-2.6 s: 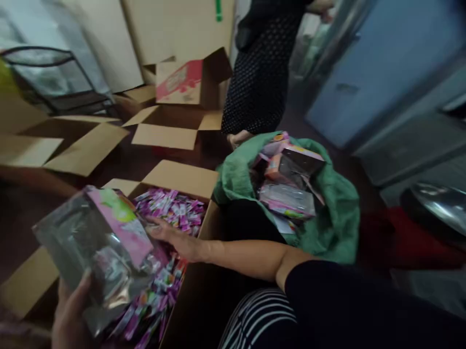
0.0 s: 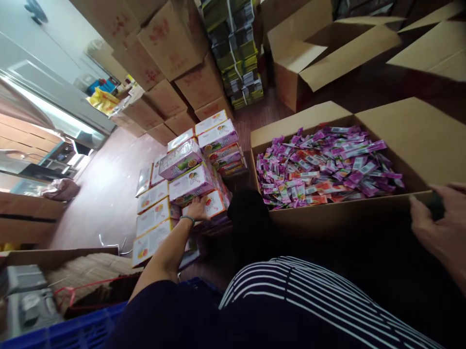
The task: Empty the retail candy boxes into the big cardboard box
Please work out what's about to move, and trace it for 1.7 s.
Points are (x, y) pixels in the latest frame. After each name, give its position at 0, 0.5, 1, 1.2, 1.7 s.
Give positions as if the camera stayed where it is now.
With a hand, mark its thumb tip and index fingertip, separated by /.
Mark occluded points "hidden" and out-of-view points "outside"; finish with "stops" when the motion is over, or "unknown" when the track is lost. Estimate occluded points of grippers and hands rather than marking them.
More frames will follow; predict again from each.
orange-pink candy box: (212, 205) (206, 213) (280, 165) (296, 157) (303, 160)
left hand: (209, 222)/(205, 197) (210, 210)/(196, 192) (283, 154)/(279, 137) (302, 143)/(300, 132) (309, 150)/(306, 142)

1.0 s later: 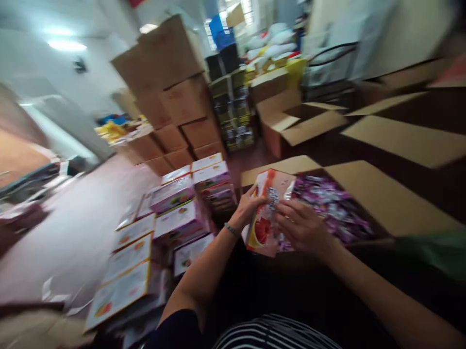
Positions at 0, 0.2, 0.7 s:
orange-pink candy box: (269, 211) (285, 204) (293, 206)
left hand: (272, 202)/(269, 185) (288, 193)/(288, 183) (297, 198)/(295, 190)
right hand: (286, 228)/(277, 222) (294, 204)/(291, 201) (283, 216)/(289, 210)

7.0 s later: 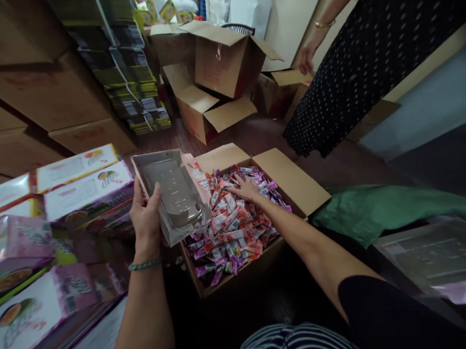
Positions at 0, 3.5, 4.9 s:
purple passion-fruit candy box: (108, 331) (118, 348) (120, 342)
left hand: (160, 186)/(142, 176) outside/(115, 344) outside/(118, 322)

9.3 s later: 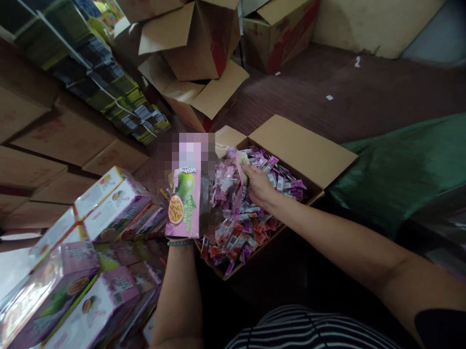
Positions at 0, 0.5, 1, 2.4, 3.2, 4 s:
purple passion-fruit candy box: (191, 188) (190, 216) (167, 211) (331, 221) outside hidden
right hand: (240, 160)/(240, 169) (200, 171)/(200, 178) (237, 198)/(236, 186) (417, 334)/(446, 220) unknown

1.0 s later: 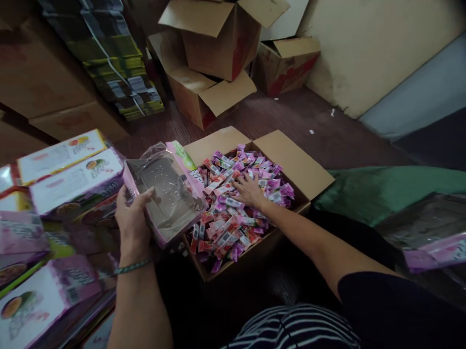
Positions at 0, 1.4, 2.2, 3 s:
purple passion-fruit candy box: (165, 192) (358, 209) outside outside
left hand: (152, 192)/(135, 182) (344, 220)/(312, 182) outside outside
right hand: (232, 196)/(232, 184) (420, 298)/(423, 220) outside outside

